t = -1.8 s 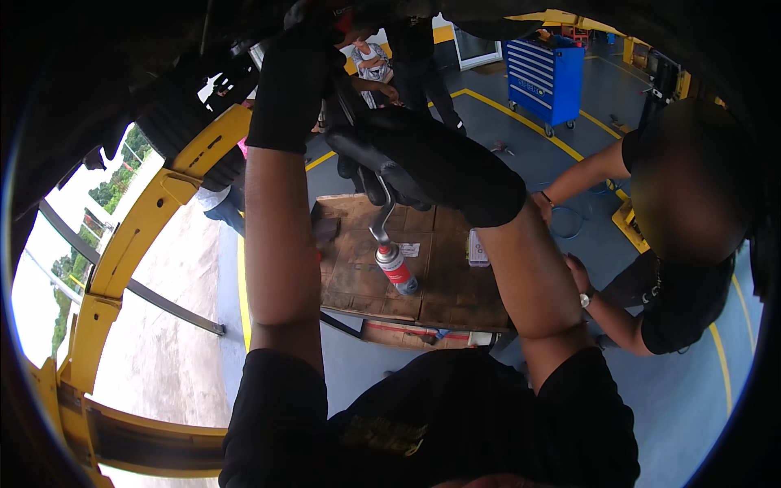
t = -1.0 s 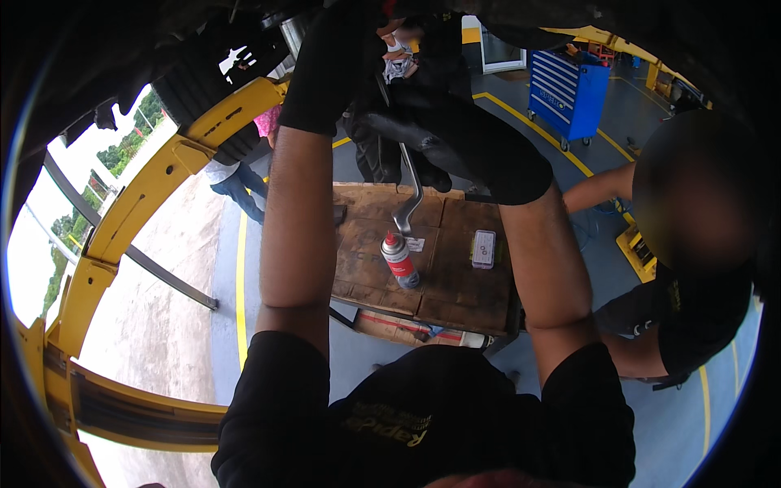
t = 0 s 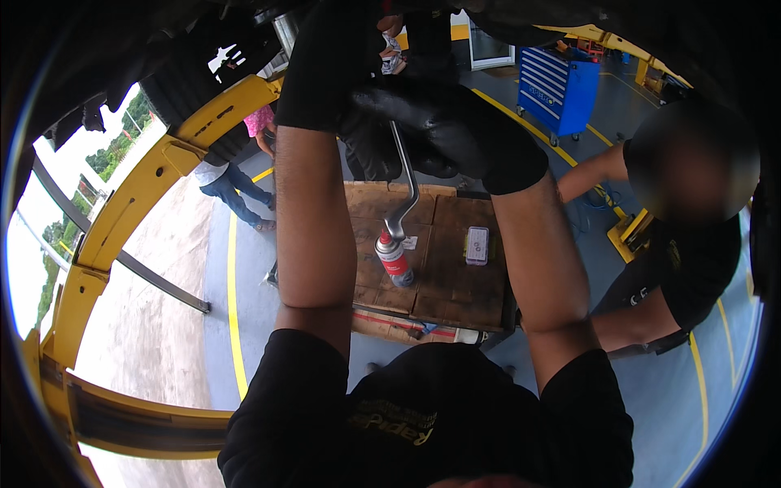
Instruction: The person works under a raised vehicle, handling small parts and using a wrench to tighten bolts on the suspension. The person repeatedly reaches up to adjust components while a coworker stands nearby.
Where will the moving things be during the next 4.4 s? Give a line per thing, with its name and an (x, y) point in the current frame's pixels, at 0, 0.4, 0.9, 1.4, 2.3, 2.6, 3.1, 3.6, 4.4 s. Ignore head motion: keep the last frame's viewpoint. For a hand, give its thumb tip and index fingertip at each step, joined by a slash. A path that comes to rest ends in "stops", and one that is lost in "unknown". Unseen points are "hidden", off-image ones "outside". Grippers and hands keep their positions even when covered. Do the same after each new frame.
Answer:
silver offset ring wrench: (394, 128) (382, 114) (326, 137) (382, 74) (396, 130) (369, 110) (366, 116) (370, 121) (378, 134)
left hand: (372, 16)/outside (377, 30)/(373, 7) (368, 23)/outside (350, 21)/outside (378, 16)/outside (368, 25)/outside (360, 22)/(360, 1) (370, 20)/outside outside/(361, 8)
right hand: (373, 110)/(354, 109) (365, 117)/(351, 100) (394, 103)/(358, 90) (354, 95)/(348, 68) (389, 132)/(355, 108) (361, 124)/(343, 101) (358, 135)/(348, 111) (358, 102)/(342, 83) (426, 208)/(411, 195)

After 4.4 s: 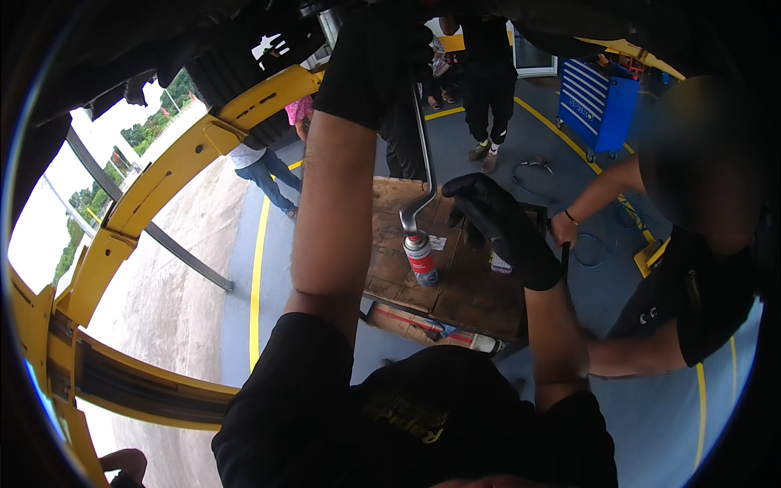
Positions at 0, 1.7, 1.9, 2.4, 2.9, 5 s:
silver offset ring wrench: (422, 132) (472, 259) (489, 274) (486, 287) (482, 293) (482, 293)
left hand: outside/(413, 7) (464, 229)/(465, 223) (443, 118)/(439, 96) outside (423, 10)/outside (400, 49)/(403, 23)
right hand: (462, 209)/(449, 195) (468, 289)/(464, 284) (486, 293)/(488, 288) (489, 304)/(494, 303) (477, 200)/(492, 186) (481, 120)/(485, 86)

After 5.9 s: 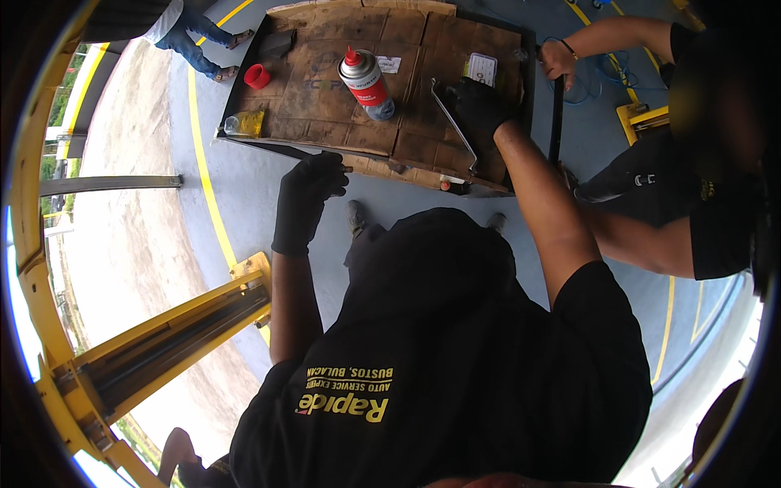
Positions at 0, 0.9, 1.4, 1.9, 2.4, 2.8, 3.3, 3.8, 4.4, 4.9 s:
small metal bolt: (345, 170) (407, 122) (448, 97) (465, 100) (477, 107) (488, 113) (482, 110) (480, 107) (500, 96) (504, 87)
left hand: (334, 171)/(338, 157) (401, 140)/(398, 115) (436, 119)/(436, 89) (447, 119)/(447, 92) (463, 125)/(463, 96) (469, 132)/(466, 102) (480, 142)/(464, 102) (478, 138)/(450, 106) (471, 128)/(456, 95) (473, 125)/(467, 74)
right hand: (454, 97)/(453, 93) (446, 104)/(438, 102) (468, 107)/(468, 81) (474, 110)/(471, 77) (491, 112)/(493, 82) (495, 135)/(498, 95) (498, 116)/(495, 83) (489, 121)/(480, 83) (498, 111)/(490, 74) (499, 107)/(489, 75)

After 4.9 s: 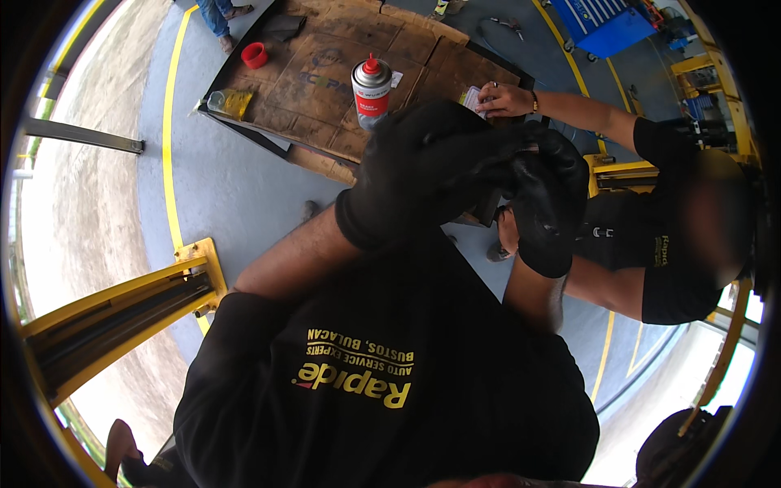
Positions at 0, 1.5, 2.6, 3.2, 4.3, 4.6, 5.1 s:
small metal bolt: (527, 148) (394, 150) hidden (499, 162) (515, 178) (519, 171) (525, 136)
left hand: (489, 172)/(504, 130) (387, 161)/(391, 147) (405, 158)/(408, 143) (485, 178)/(495, 151) (488, 191)/(500, 160) (489, 187)/(502, 154) (501, 143)/(514, 118)
right hand: (516, 162)/(514, 131) (489, 150)/(490, 145) (511, 157)/(509, 151) (509, 172)/(513, 149) (524, 194)/(533, 151) (521, 190)/(534, 147) (540, 142)/(548, 118)

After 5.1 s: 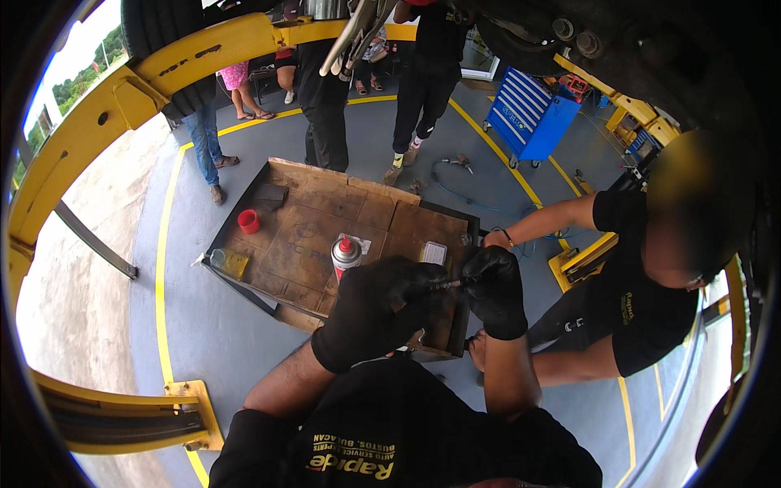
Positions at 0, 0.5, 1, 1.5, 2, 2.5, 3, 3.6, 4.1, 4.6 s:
small metal bolt: (449, 284) (448, 20) hidden hidden hidden hidden hidden hidden hidden hidden
left hand: (430, 295)/(433, 278) (419, 30)/(423, 9) (459, 18)/(455, 3) (445, 13)/(443, 4) (447, 4)/outside outside outside outside outside outside
right hand: (465, 283)/(468, 263) (493, 43)/(485, 24) (501, 25)/(492, 2) (491, 24)/outside (478, 16)/outside outside (481, 6)/outside outside outside outside

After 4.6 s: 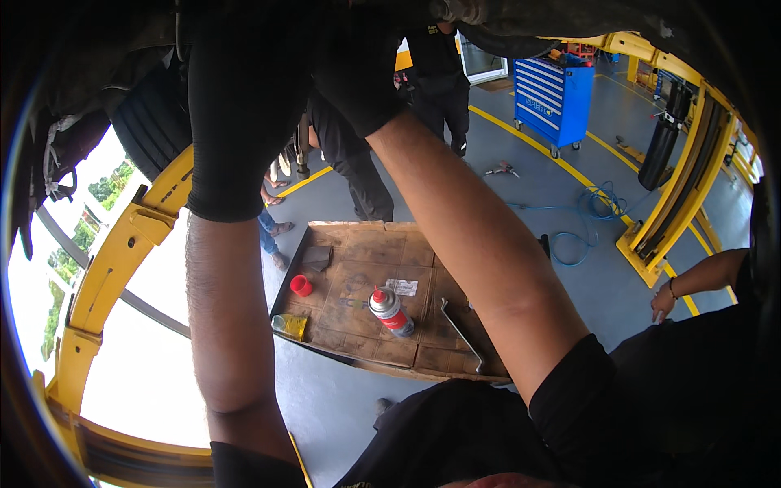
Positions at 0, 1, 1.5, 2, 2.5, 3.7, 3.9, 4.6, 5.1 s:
left hand: (267, 53)/(278, 27) (306, 36)/(313, 19) (311, 37)/(317, 12) (309, 39)/(328, 5) (291, 44)/(314, 12) (299, 32)/(291, 16) (312, 20)/outside (326, 20)/outside (321, 34)/(309, 14)
right hand: (317, 34)/(326, 26) (291, 31)/(306, 15) (292, 41)/(310, 25) (293, 33)/(302, 14) (293, 26)/(302, 8) (490, 329)/(492, 313) (500, 344)/(504, 330) (494, 343)/(493, 333) (520, 349)/(524, 335)

